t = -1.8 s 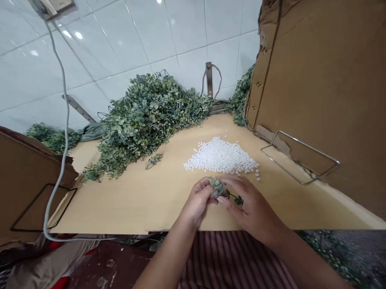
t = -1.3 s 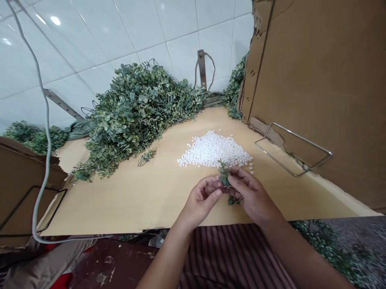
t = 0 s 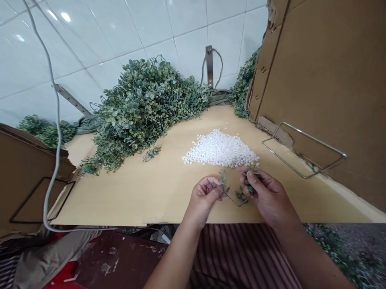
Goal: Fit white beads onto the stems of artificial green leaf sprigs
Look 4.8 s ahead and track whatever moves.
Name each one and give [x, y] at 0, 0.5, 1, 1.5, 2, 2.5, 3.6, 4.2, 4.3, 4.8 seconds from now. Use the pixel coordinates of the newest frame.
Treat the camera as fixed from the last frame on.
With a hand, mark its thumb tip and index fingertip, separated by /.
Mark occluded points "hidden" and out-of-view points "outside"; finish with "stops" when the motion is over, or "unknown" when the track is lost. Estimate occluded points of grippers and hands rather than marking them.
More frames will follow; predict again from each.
green leaf sprig: [239, 189] [235, 194] [232, 192] [229, 192] [226, 196] [226, 195] [228, 196] stops
left hand: [228, 187]/[220, 187] [201, 163]/[206, 162] [201, 164]/[205, 164] [215, 169]/[212, 172] [222, 177]/[219, 176] [223, 177]/[220, 177] [226, 182]/[222, 177] stops
right hand: [245, 173]/[241, 176] [234, 174]/[231, 185] [228, 172]/[229, 182] [224, 178]/[227, 189] [223, 183]/[223, 189] [221, 181]/[220, 191] [224, 185]/[230, 195] [225, 186]/[230, 196] stops

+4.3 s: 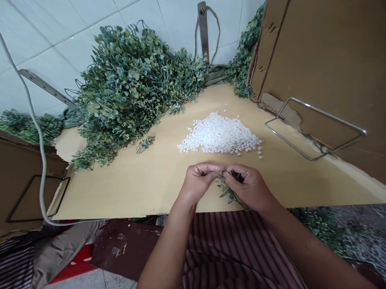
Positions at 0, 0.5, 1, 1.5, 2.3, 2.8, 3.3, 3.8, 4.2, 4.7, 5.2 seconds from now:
green leaf sprig: [228, 186] [228, 186] [228, 186] [232, 180] [223, 174] [220, 175] [219, 171] [221, 172] [221, 173] [223, 175] [224, 175]
white bead: [220, 171] [220, 171] [222, 170] [228, 159] [216, 163] hidden hidden hidden hidden hidden hidden
left hand: [227, 172]/[224, 169] [227, 171]/[222, 168] [229, 172]/[224, 169] [232, 174]/[225, 172] [221, 166]/[215, 165] [219, 168]/[213, 168] [194, 151]/[201, 150] [219, 165]/[215, 160] [217, 167]/[215, 162] [218, 166]/[213, 162] [219, 169]/[215, 164]
right hand: [226, 174]/[229, 184] [225, 174]/[227, 183] [224, 174]/[226, 184] [228, 163]/[229, 169] [216, 171]/[216, 173] [215, 170]/[214, 175] [217, 169]/[213, 174] [218, 168]/[222, 180] [217, 170]/[220, 182] [218, 171]/[220, 181] [220, 172]/[225, 182]

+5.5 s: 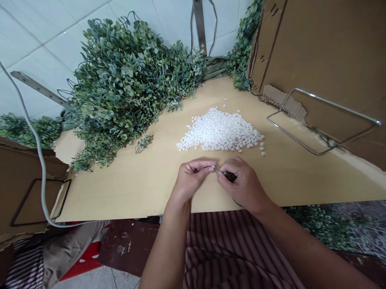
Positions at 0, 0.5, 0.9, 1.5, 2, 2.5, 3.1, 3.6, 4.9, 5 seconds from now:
green leaf sprig: [226, 175] [226, 175] [229, 179] [229, 180] [226, 180] [220, 177] [218, 177] [219, 183] stops
white bead: hidden hidden hidden [242, 164] [246, 192] hidden hidden hidden hidden hidden
white bead: [214, 167] [216, 169] [221, 163] [221, 159] hidden hidden hidden hidden hidden hidden
left hand: [220, 168]/[215, 163] [223, 170]/[217, 167] [220, 165]/[217, 158] [227, 171]/[225, 158] [227, 173]/[220, 158] [219, 170]/[218, 149] [192, 148]/[199, 150] [218, 164]/[214, 157] [221, 167]/[216, 163] [220, 166]/[217, 163]
right hand: [221, 172]/[226, 181] [221, 172]/[225, 182] [223, 167]/[222, 172] [237, 172]/[233, 171] [240, 164]/[248, 185] [218, 164]/[215, 164] [220, 162]/[217, 166] [218, 168]/[221, 178] [221, 169]/[222, 178] [221, 169]/[223, 178]

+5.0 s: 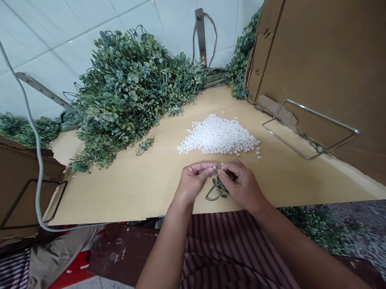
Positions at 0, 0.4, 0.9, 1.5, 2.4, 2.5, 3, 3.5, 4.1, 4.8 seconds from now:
green leaf sprig: [145, 145] [145, 145] [145, 145] [145, 145] [145, 145] [144, 145] [171, 151] [206, 162] [216, 167] [214, 172]
left hand: [219, 168]/[216, 165] [221, 170]/[217, 168] [222, 174]/[218, 171] [223, 174]/[218, 172] [146, 152]/[144, 145] [144, 151]/[142, 147] [176, 157]/[173, 163] [210, 168]/[205, 173] [209, 174]/[203, 165] [216, 182]/[210, 179]

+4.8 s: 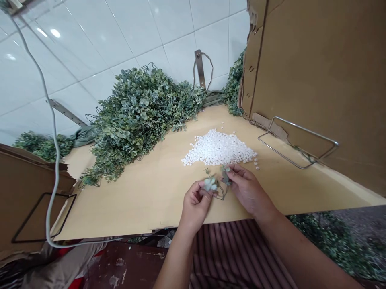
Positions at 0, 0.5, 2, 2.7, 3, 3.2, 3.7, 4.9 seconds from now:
green leaf sprig: [216, 181] [212, 182] [212, 186] [210, 192] [211, 195] [212, 197] [213, 198] [217, 200]
white bead: hidden hidden [207, 173] [208, 176] [209, 178] [209, 180] [211, 181] [212, 184]
left hand: [218, 190]/[213, 189] [216, 189]/[210, 188] [212, 173]/[209, 171] [210, 176]/[207, 172] [211, 179]/[209, 175] [212, 181]/[209, 177] [213, 182]/[209, 178] [216, 184]/[213, 183]
right hand: [225, 169]/[225, 172] [218, 174]/[218, 178] [212, 174]/[210, 180] [210, 181]/[216, 192] [209, 182]/[221, 194] [210, 184]/[222, 195] [211, 186]/[223, 195] [212, 186]/[218, 197]

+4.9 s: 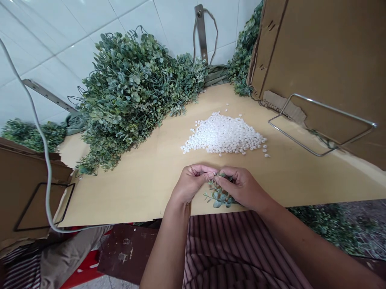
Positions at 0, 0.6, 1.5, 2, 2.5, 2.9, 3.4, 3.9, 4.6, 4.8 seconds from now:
green leaf sprig: [221, 192] [220, 190] [221, 192] [222, 187] [231, 189] [227, 190] [231, 170] [232, 173] [236, 173] [236, 175]
white bead: [215, 174] [216, 174] [217, 173] [221, 160] hidden hidden hidden hidden hidden hidden
white bead: hidden hidden hidden hidden hidden hidden hidden [219, 152] [228, 159] [230, 160]
left hand: [221, 175]/[216, 172] [218, 171]/[216, 170] [222, 174]/[217, 174] [213, 174]/[214, 168] [216, 185]/[223, 185] [219, 176]/[221, 176] [228, 159]/[222, 158] [218, 152]/[222, 153] [234, 161]/[230, 157] [236, 163]/[232, 158]
right hand: [216, 177]/[221, 188] [215, 175]/[220, 186] [215, 176]/[225, 187] [217, 168]/[222, 175] [234, 157]/[239, 162] [272, 179]/[246, 184] [226, 174]/[222, 167] [233, 166]/[231, 172] [235, 165]/[229, 168] [235, 164]/[231, 169]

